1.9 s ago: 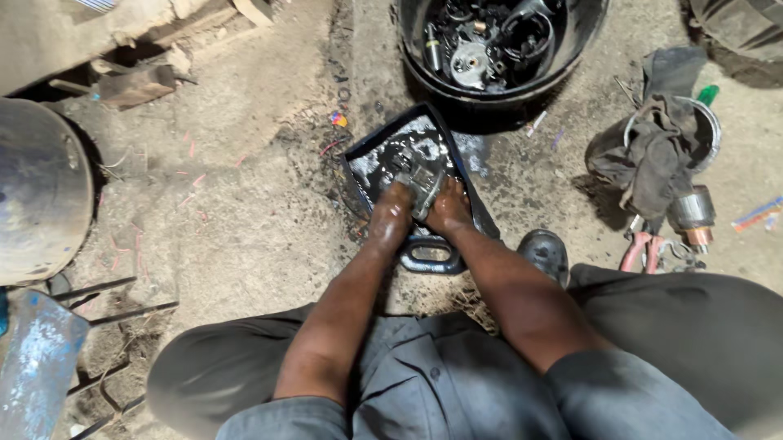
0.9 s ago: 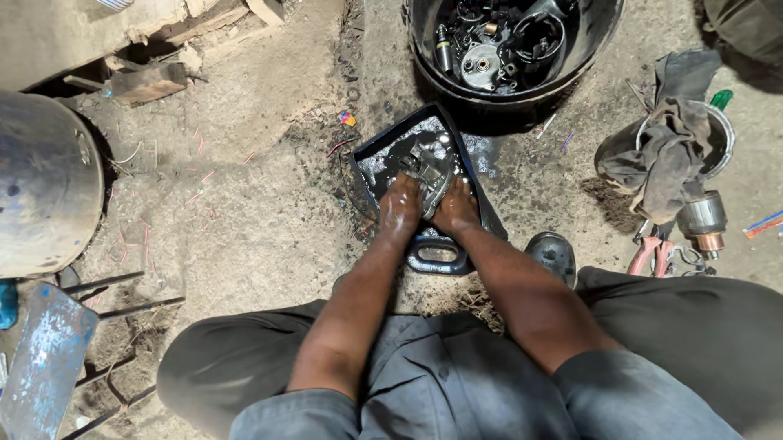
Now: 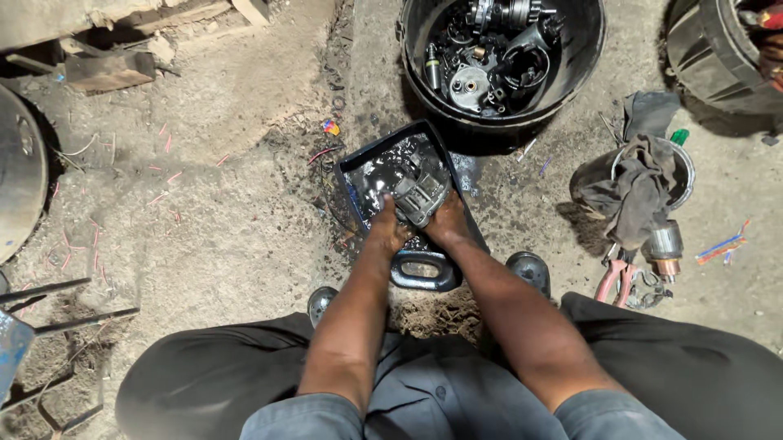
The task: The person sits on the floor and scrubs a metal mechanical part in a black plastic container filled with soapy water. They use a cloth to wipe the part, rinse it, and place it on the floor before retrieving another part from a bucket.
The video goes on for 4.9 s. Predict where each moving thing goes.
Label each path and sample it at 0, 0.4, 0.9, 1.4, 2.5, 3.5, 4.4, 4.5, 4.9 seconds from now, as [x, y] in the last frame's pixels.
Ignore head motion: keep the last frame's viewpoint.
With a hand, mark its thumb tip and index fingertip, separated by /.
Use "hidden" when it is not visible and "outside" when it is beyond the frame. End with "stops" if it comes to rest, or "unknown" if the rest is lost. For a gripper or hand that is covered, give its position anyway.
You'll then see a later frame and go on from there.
grey cast metal motor housing: [418, 196] [425, 194] [421, 208] [420, 211] [412, 200] [401, 199] [416, 201] stops
small dark wet cloth: [394, 213] [406, 177] hidden hidden hidden [375, 188] [385, 195] [386, 187] [391, 207]
left hand: [392, 197]/[405, 205] [412, 192]/[407, 184] [419, 190]/[422, 181] [399, 240]/[420, 201] [385, 233]/[416, 211] [394, 189]/[384, 195] [385, 187]/[371, 175] [380, 200]/[380, 171] [383, 204]/[383, 197]
right hand: [414, 215]/[442, 181] [411, 223]/[437, 185] [411, 238]/[428, 201] [411, 224]/[421, 192] [410, 231]/[420, 192] [410, 235]/[426, 183] [423, 236]/[433, 198] [427, 238]/[443, 201] [428, 236]/[442, 202]

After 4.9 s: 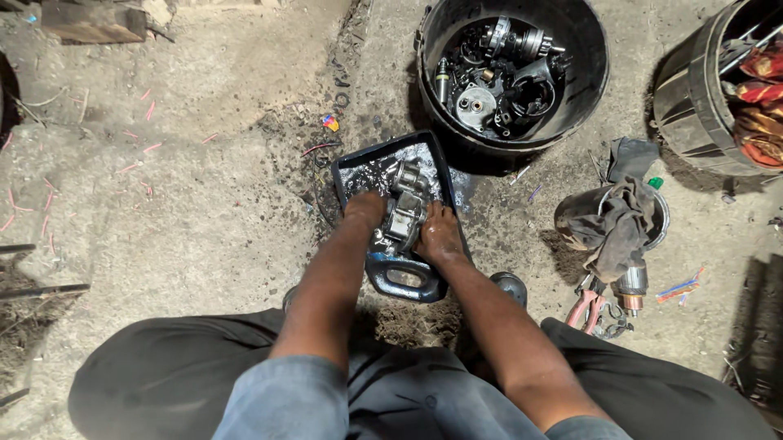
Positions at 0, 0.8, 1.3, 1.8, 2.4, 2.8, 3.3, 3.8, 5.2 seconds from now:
small dark wet cloth: [380, 210] [393, 213] [399, 214] [400, 208] [398, 198] [398, 198] [398, 217] [401, 214] hidden
left hand: [373, 206]/[374, 199] [399, 226]/[400, 230] [399, 227]/[400, 228] [397, 230]/[405, 221] [399, 207]/[401, 204] [399, 209]/[401, 210] [394, 234]/[405, 225] [401, 223]/[407, 212] [424, 175]/[420, 170]

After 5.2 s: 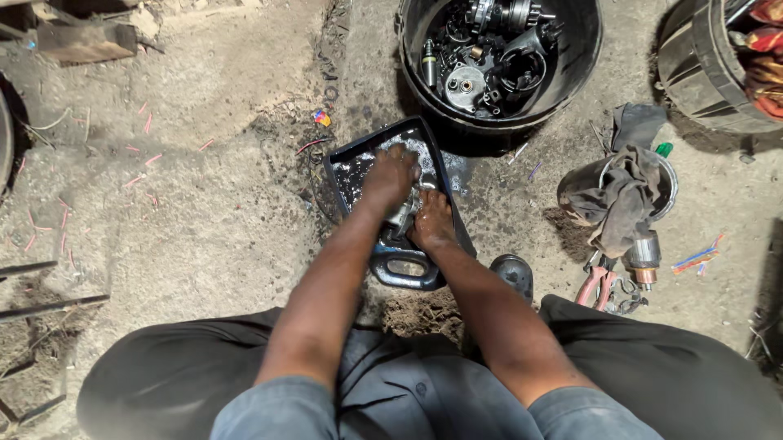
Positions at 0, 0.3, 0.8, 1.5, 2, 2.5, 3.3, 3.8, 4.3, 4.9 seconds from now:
grey cast metal motor housing: [407, 205] [411, 191] [402, 193] [403, 198] [398, 200] [401, 201] [396, 194] [401, 195] [400, 181] [406, 204]
small dark wet cloth: hidden hidden [394, 181] [394, 164] [388, 155] [409, 166] [371, 175] [378, 208] hidden hidden
left hand: [413, 163]/[410, 157] [409, 195]/[416, 167] [387, 185]/[394, 175] [389, 186]/[391, 185] [384, 175]/[380, 168] [405, 174]/[403, 172] [366, 190]/[368, 178] [377, 199]/[377, 197] [417, 198]/[415, 183] [418, 187]/[415, 184]
right hand: [410, 233]/[425, 190] [409, 232]/[424, 190] [415, 228]/[424, 191] [406, 230]/[422, 185] [416, 217]/[421, 183] [411, 224]/[421, 188] [412, 228]/[421, 186] [407, 224]/[422, 196] [405, 213]/[420, 186] [412, 219]/[416, 187]

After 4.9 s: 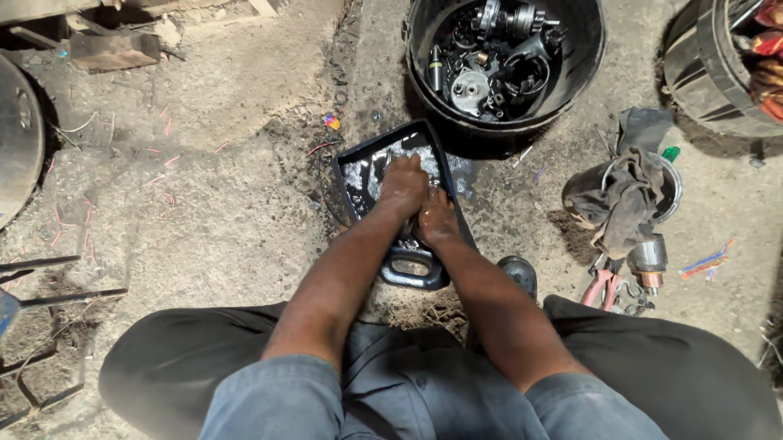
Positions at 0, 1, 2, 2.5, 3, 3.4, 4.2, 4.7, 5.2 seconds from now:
grey cast metal motor housing: [412, 205] [406, 190] [416, 218] [415, 198] [408, 192] [410, 204] [414, 195] [414, 192] [422, 185]
small dark wet cloth: hidden [384, 186] [384, 176] [387, 172] [400, 198] [396, 204] [397, 198] [392, 202] [401, 199]
left hand: [423, 188]/[421, 186] [390, 205]/[392, 200] [385, 211]/[396, 183] [384, 176]/[388, 175] [423, 217]/[424, 185] [442, 224]/[441, 207] [434, 223]/[435, 199] [426, 204]/[434, 200] [411, 194]/[416, 184]
right hand: [418, 220]/[422, 189] [393, 167]/[421, 146] [422, 225]/[433, 189] [431, 170]/[435, 172] [423, 169]/[425, 170] [411, 190]/[418, 186] [412, 184]/[419, 185] [417, 183]/[422, 182] [431, 169]/[432, 170]

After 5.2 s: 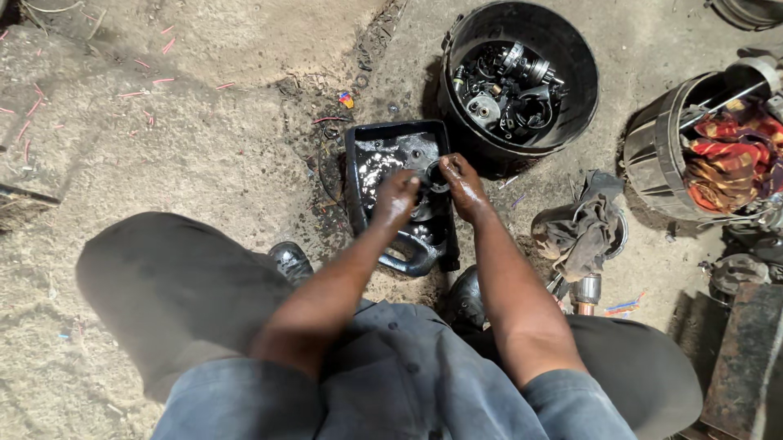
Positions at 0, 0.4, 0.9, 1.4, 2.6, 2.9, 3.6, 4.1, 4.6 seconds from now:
small dark wet cloth: [406, 182] [407, 174] [405, 177] [407, 181] [405, 193] [407, 188] [408, 186] [402, 169] [426, 171]
left hand: [417, 179]/[424, 173] [426, 206]/[441, 179] [427, 218]/[428, 191] [433, 205]/[450, 177] [431, 207]/[430, 208] [422, 220]/[424, 191] [387, 158]/[386, 156] [380, 158]/[382, 156] [417, 153]/[425, 154]
right hand: [441, 162]/[438, 165] [454, 163]/[450, 167] [458, 164]/[454, 167] [460, 162]/[456, 165] [444, 174]/[443, 171] [444, 169]/[445, 168] [438, 163]/[439, 163] [440, 159]/[442, 160] [444, 151]/[445, 155]

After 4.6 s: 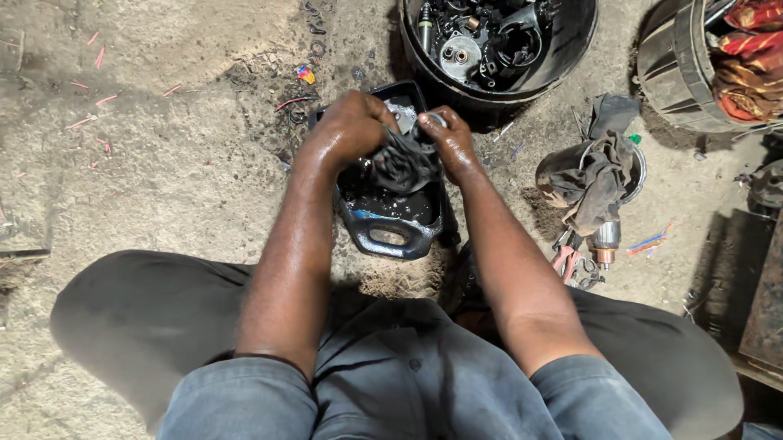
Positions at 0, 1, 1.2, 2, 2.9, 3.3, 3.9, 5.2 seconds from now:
grey cast metal motor housing: [411, 153] [409, 154] [408, 155] [419, 141] [414, 143] [407, 153] [392, 156] [381, 141]
small dark wet cloth: [398, 156] hidden hidden [397, 141] [393, 147] [384, 162] [371, 145] [350, 145]
left hand: [383, 138]/[392, 137] [362, 150]/[373, 131] [364, 164]/[368, 156] [409, 165]/[416, 146] [410, 167]/[409, 150] [392, 196]/[390, 188] [382, 144]/[386, 149] [356, 174]/[361, 150]
right hand: [422, 119]/[424, 122] [430, 127]/[432, 130] [432, 127]/[432, 130] [438, 112]/[439, 120] [428, 123]/[432, 127] [412, 116]/[420, 108] [401, 158]/[417, 137] [397, 136]/[409, 129]

